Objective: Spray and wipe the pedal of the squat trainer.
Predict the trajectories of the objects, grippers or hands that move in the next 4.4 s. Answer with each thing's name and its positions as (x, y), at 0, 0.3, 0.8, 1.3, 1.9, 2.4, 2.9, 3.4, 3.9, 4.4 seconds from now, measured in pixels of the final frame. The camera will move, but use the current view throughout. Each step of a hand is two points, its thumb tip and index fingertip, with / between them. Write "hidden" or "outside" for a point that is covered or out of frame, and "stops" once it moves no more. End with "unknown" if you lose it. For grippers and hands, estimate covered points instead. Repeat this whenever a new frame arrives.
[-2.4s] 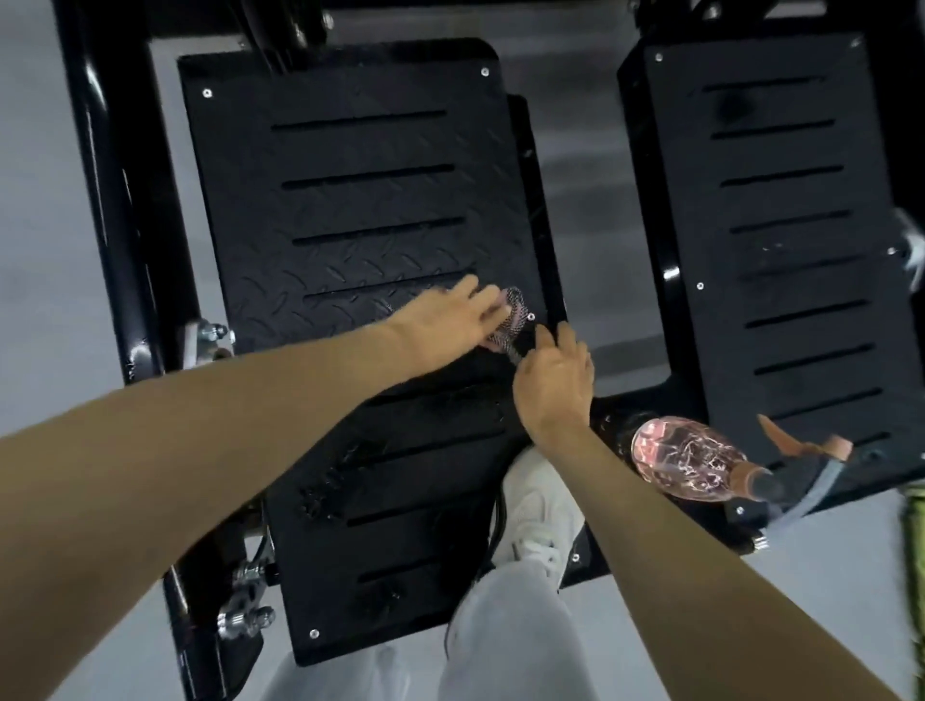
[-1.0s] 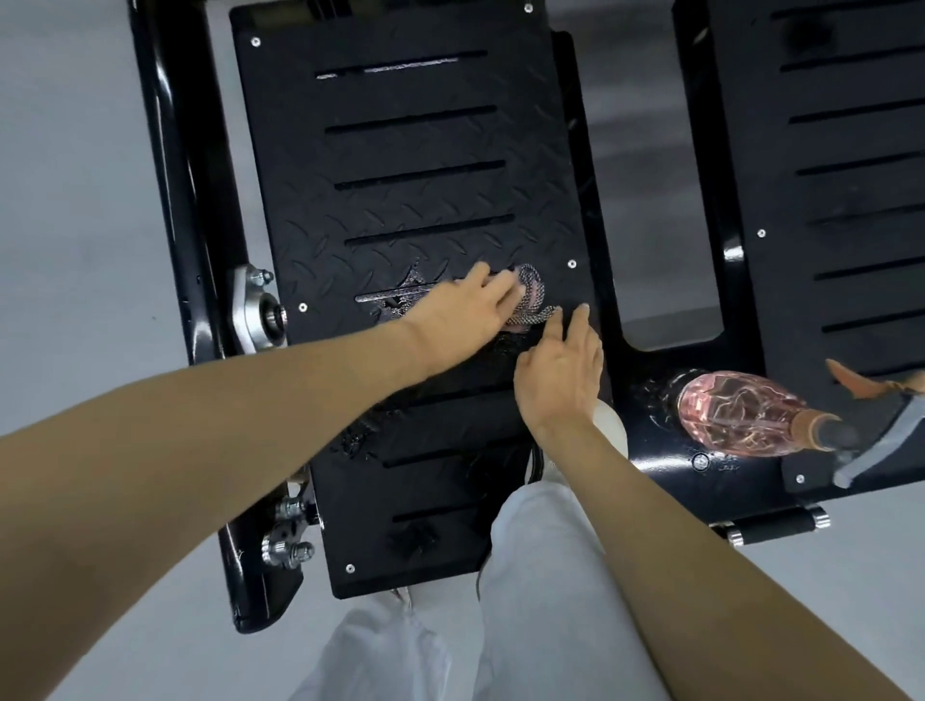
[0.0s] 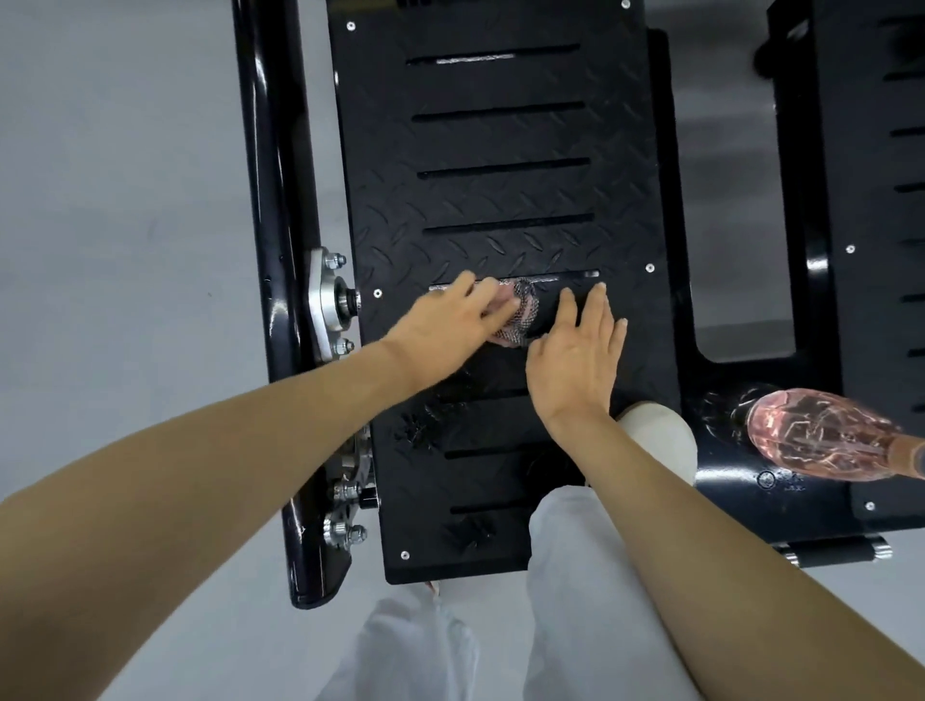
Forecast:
pink and checkered cleaning cloth: (513, 312) (385, 230) (394, 290) (399, 296) (523, 313) (611, 283) (655, 295) (674, 371) (629, 342) (492, 302)
left hand: (466, 321)/(522, 279) (342, 272)/(371, 211) (343, 339)/(370, 280) (361, 341)/(376, 273) (482, 353)/(505, 296) (574, 308)/(606, 261) (609, 313)/(652, 275) (632, 375)/(672, 340) (585, 363)/(622, 318) (446, 341)/(479, 281)
right hand: (546, 335)/(576, 284) (521, 334)/(542, 282) (515, 342)/(542, 291) (516, 363)/(538, 310) (594, 373)/(626, 334) (633, 378)/(638, 359) (648, 385)/(652, 373) (654, 433)/(669, 408) (635, 439)/(662, 408) (590, 438)/(623, 380)

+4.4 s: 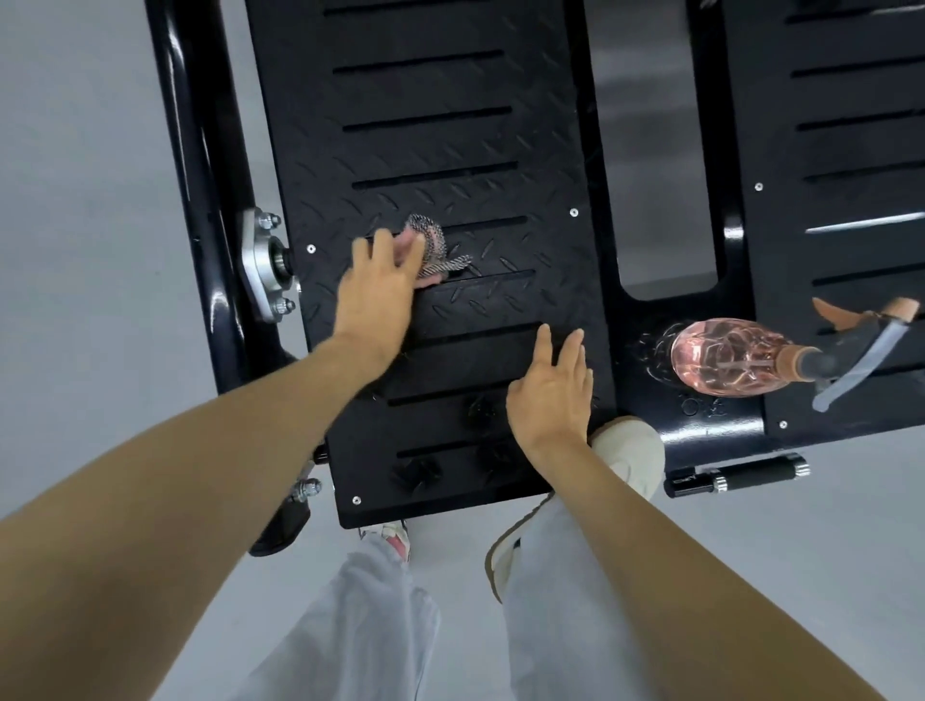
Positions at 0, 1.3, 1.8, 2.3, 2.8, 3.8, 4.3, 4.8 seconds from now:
pink and checkered cleaning cloth: (423, 252) (392, 344) (359, 334) (365, 351) (449, 341) (540, 335) (417, 390) (508, 416)
left hand: (381, 291)/(409, 231) (354, 384)/(383, 322) (345, 384)/(344, 314) (362, 406)/(349, 346) (444, 396)/(427, 332) (526, 385)/(522, 323) (407, 454)/(399, 388) (471, 466)/(489, 407)
right hand: (524, 376)/(552, 320) (492, 405)/(544, 321) (490, 404)/(545, 323) (542, 409)/(560, 356) (590, 436)/(594, 393) (625, 452)/(622, 398) (606, 452)/(607, 399) (589, 469)/(606, 400)

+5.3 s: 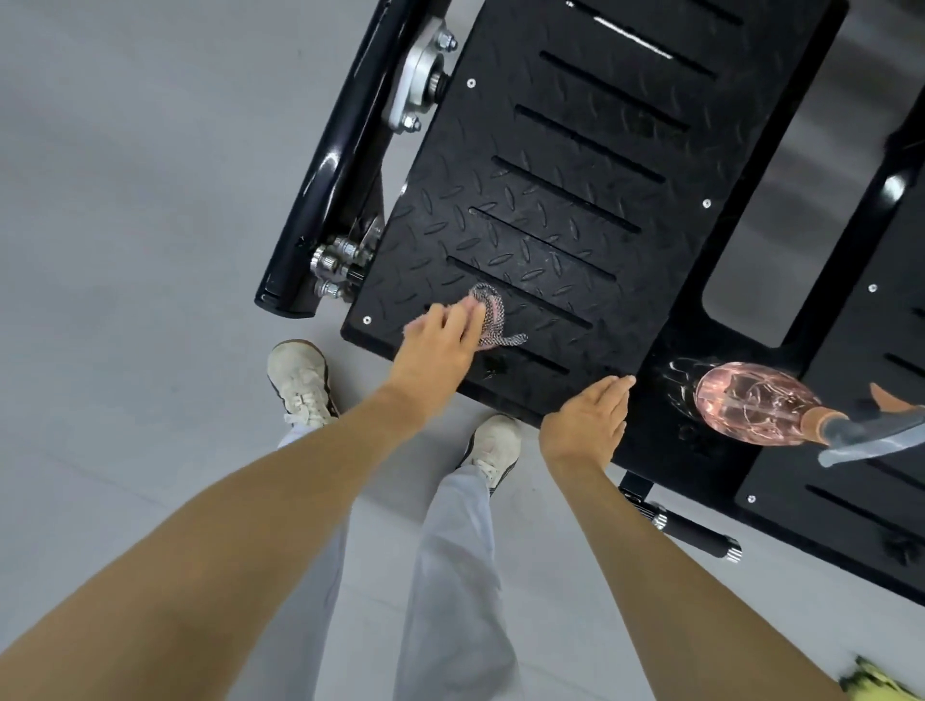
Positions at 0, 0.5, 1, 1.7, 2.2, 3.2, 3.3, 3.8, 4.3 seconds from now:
pink and checkered cleaning cloth: (486, 317) (419, 299) (429, 321) (637, 320) (626, 420) (385, 362) (367, 357) (330, 336) (422, 310)
left hand: (433, 380)/(464, 317) (408, 353)/(405, 287) (393, 367)/(408, 305) (614, 340)/(616, 302) (559, 446)/(613, 408) (339, 373)/(386, 336) (322, 365)/(364, 325) (302, 374)/(316, 335) (397, 354)/(406, 310)
right hand: (560, 415)/(622, 380) (562, 418)/(622, 380) (576, 420)/(620, 378) (640, 453)/(667, 406) (639, 478)/(632, 458) (508, 461)/(521, 418) (502, 447)/(516, 403) (511, 430)/(524, 390) (544, 406)/(557, 369)

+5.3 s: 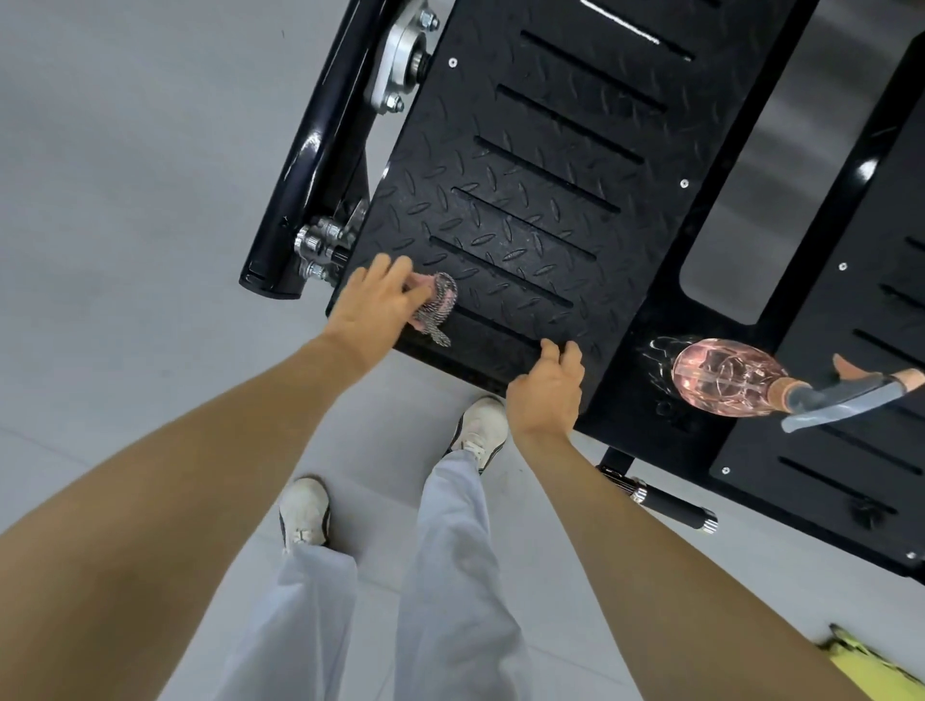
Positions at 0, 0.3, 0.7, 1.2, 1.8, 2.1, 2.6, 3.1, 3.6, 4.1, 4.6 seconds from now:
pink and checkered cleaning cloth: (432, 304) (359, 240) (461, 258) (564, 311) (449, 187) (514, 223) (537, 240) (481, 168) (548, 166) (595, 201) (507, 89)
left hand: (390, 308)/(428, 274) (352, 285)/(353, 239) (446, 276)/(440, 249) (536, 306)/(558, 275) (420, 203)/(431, 178) (484, 242)/(488, 211) (517, 244)/(522, 212) (470, 168)/(460, 145) (525, 181)/(524, 153) (564, 200)/(584, 175) (470, 98)/(500, 59)
right hand: (533, 378)/(551, 338) (544, 373)/(567, 332) (559, 371)/(589, 324) (556, 374)/(584, 328) (572, 345)/(607, 288) (577, 339)/(615, 282) (576, 338)/(612, 279) (592, 321)/(623, 267) (617, 279)/(652, 227) (617, 271)/(649, 228) (622, 245)/(663, 196)

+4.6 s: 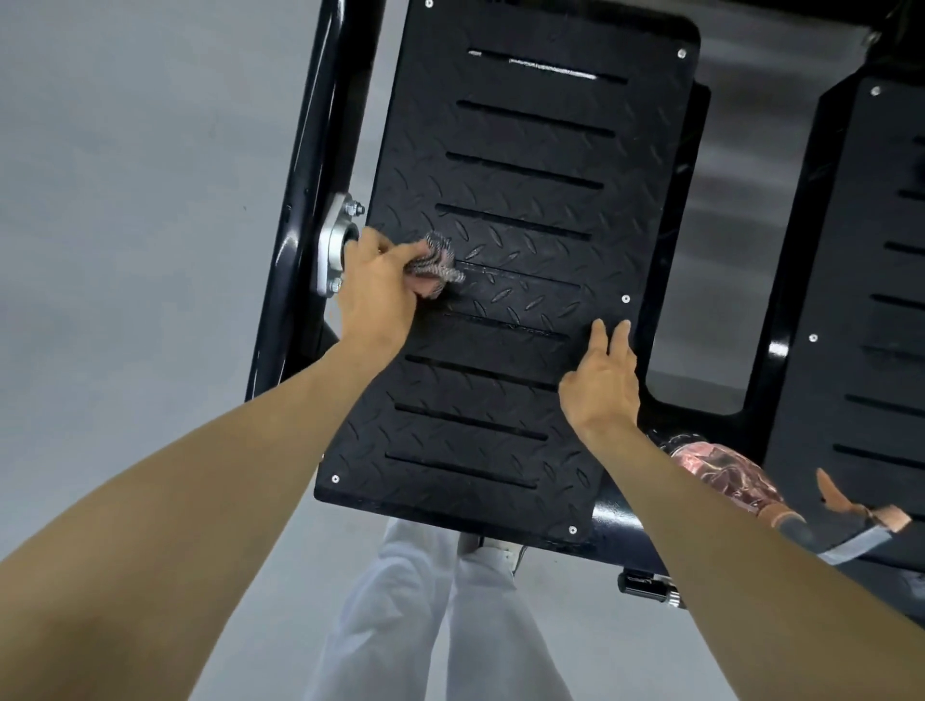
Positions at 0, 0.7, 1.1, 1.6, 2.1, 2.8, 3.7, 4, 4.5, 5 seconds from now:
pink and checkered cleaning cloth: (431, 266) (591, 297) (449, 273) (453, 213) (598, 244) (456, 139) (543, 183) (461, 166) (498, 114) (604, 139)
left hand: (399, 283)/(418, 244) (568, 303)/(574, 274) (431, 282)/(443, 249) (443, 228)/(432, 196) (565, 262)/(585, 223) (412, 170)/(434, 121) (511, 194)/(528, 153) (452, 175)/(448, 147) (503, 125)/(476, 99) (569, 145)/(598, 111)
right hand: (578, 373)/(607, 316) (573, 368)/(596, 313) (576, 348)/(602, 295) (580, 319)/(607, 260) (579, 322)/(602, 265) (598, 273)/(623, 226) (592, 250)/(636, 204) (588, 214)/(640, 169) (575, 208)/(646, 129) (579, 206)/(648, 125)

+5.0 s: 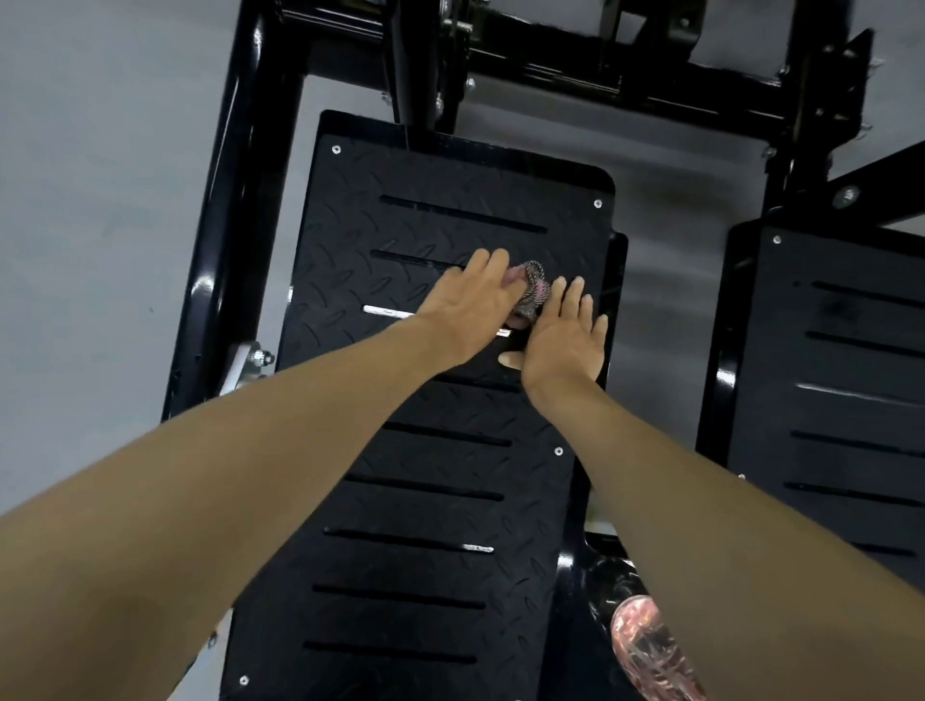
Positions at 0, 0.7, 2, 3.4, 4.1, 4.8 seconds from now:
pink and checkered cleaning cloth: (526, 293) (397, 213) (435, 186) (367, 124) (331, 215) (291, 411)
left hand: (491, 299)/(518, 264) (383, 228)/(375, 188) (404, 196)/(417, 171) (327, 162)/(349, 120) (291, 246)/(309, 195) (268, 470)/(277, 406)
right hand: (506, 353)/(569, 276) (507, 355)/(569, 276) (506, 354)/(569, 275) (506, 354)/(569, 274) (506, 356)/(568, 275) (385, 566)/(432, 498)

